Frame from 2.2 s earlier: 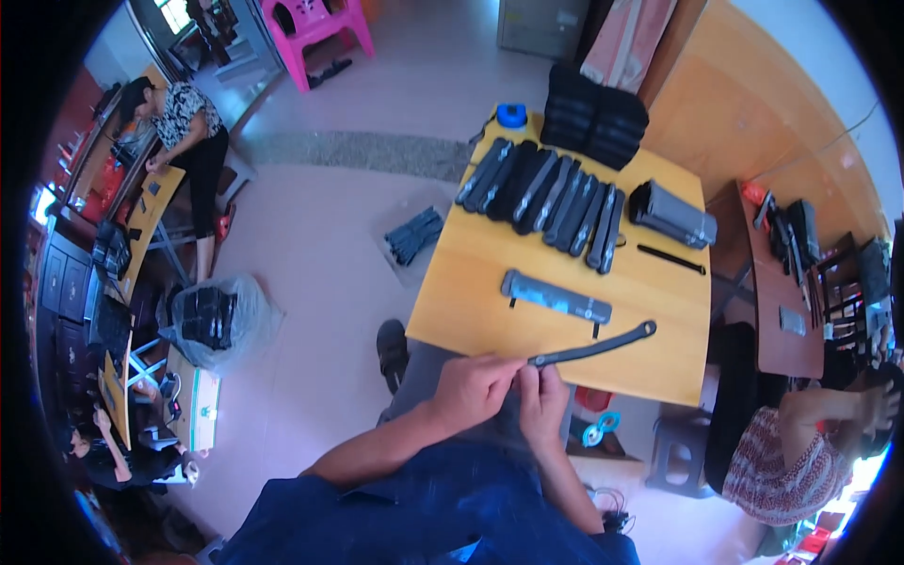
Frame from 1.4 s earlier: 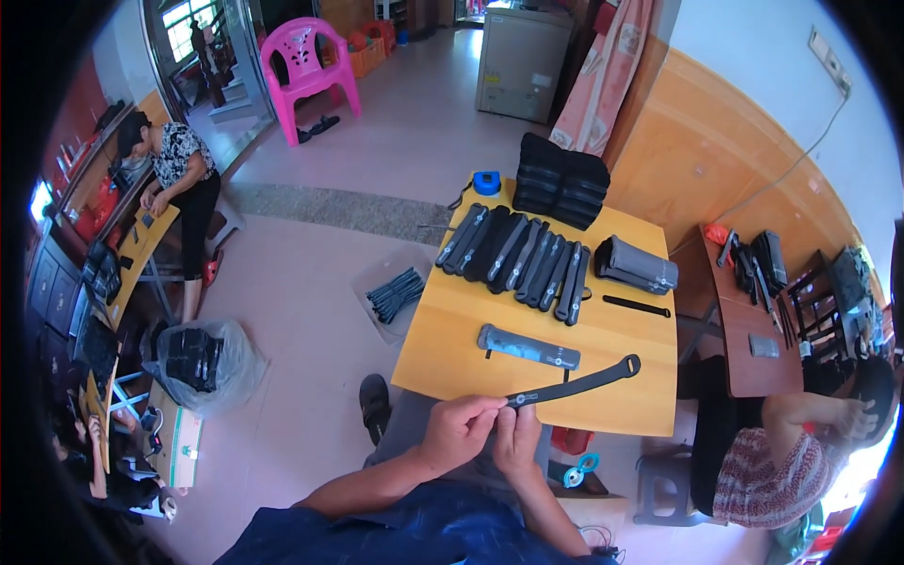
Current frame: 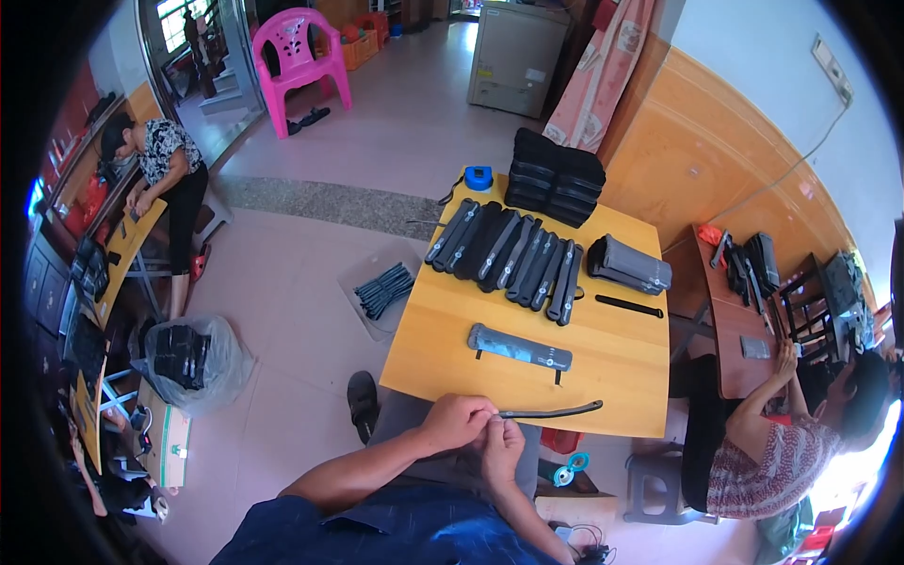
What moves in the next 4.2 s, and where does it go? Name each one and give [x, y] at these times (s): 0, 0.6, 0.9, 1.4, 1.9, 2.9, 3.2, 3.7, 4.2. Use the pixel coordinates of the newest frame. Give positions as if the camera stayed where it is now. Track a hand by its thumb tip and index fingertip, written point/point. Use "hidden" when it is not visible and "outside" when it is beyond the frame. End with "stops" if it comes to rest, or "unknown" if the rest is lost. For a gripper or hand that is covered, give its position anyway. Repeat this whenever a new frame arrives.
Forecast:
dark gray buckle strap with white logo: [551, 414] [559, 409] [571, 411] [547, 418] [551, 404] [548, 401] stops
left hand: [489, 413]/[494, 411] [490, 410]/[498, 409] [501, 413]/[509, 414] [492, 411]/[498, 409] [483, 392]/[486, 392] [479, 384]/[479, 384] stops
right hand: [497, 415]/[485, 428] [502, 413]/[492, 428] [512, 414]/[497, 425] [497, 417]/[486, 427] [491, 399]/[496, 391] [489, 396]/[493, 392] stops

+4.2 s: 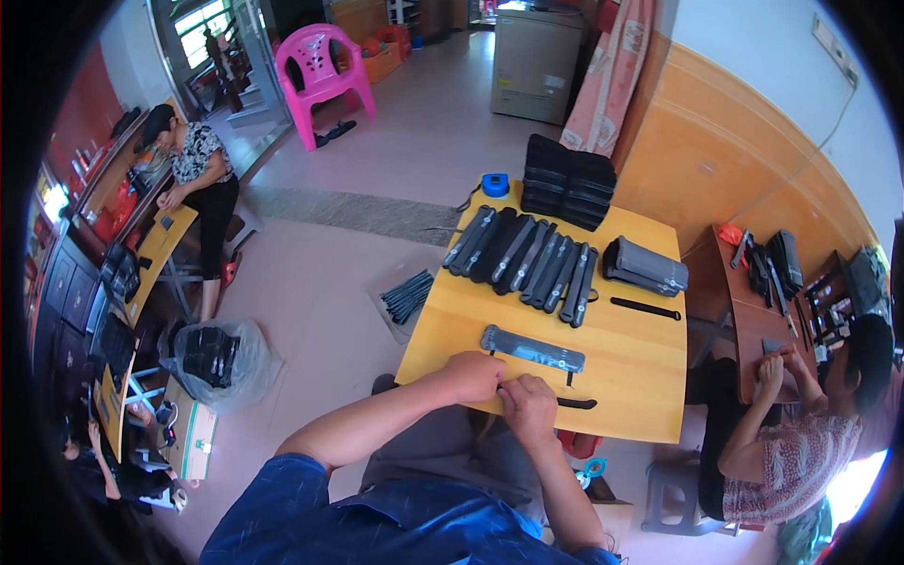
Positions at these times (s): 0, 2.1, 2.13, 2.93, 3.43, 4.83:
dark gray buckle strap with white logo: [561, 401] [584, 406] [582, 406] [574, 406] [579, 414] [487, 458]
left hand: [495, 383]/[495, 383] [527, 416]/[527, 425] [527, 416]/[527, 425] [517, 421]/[514, 430] [516, 429]/[514, 434] [461, 464]/[445, 452]
right hand: [503, 392]/[507, 390] [544, 419]/[530, 420] [544, 420]/[529, 421] [530, 426]/[520, 431] [525, 435]/[519, 446] [514, 504]/[516, 507]

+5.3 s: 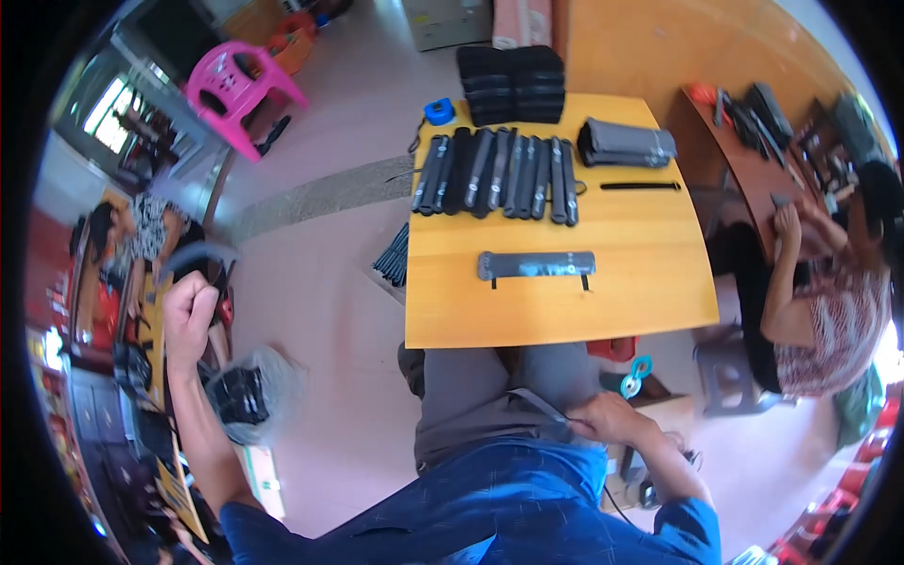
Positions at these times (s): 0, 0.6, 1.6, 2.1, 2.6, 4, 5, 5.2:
dark gray buckle strap with white logo: [541, 405] [541, 390] [573, 350] [611, 329] [554, 323] [628, 349] [506, 324] [503, 328]
black buckle strap: [195, 251] [710, 213] [656, 210] stops
left hand: [210, 288]/[203, 311] [688, 205]/[661, 217] [614, 218]/[595, 218] [565, 290]/[563, 278] [501, 359]/[508, 336] [633, 411]/[639, 400] [462, 331]/[462, 319] [468, 338]/[466, 320]
right hand: [571, 427]/[580, 424] [529, 417]/[537, 420] [551, 384]/[548, 386] [559, 356]/[550, 371] [520, 351]/[513, 364] [608, 310]/[597, 298] [509, 330]/[506, 316] [507, 334]/[501, 319]

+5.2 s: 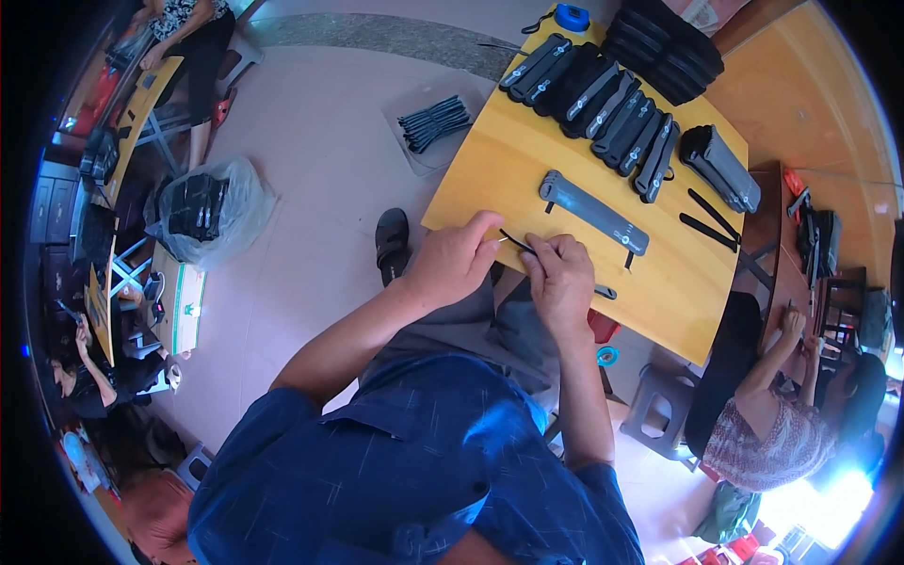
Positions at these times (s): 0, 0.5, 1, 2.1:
left hand: [492, 241]/[497, 221] [505, 252]/[511, 237] [503, 250]/[509, 240] [492, 246]/[502, 233]

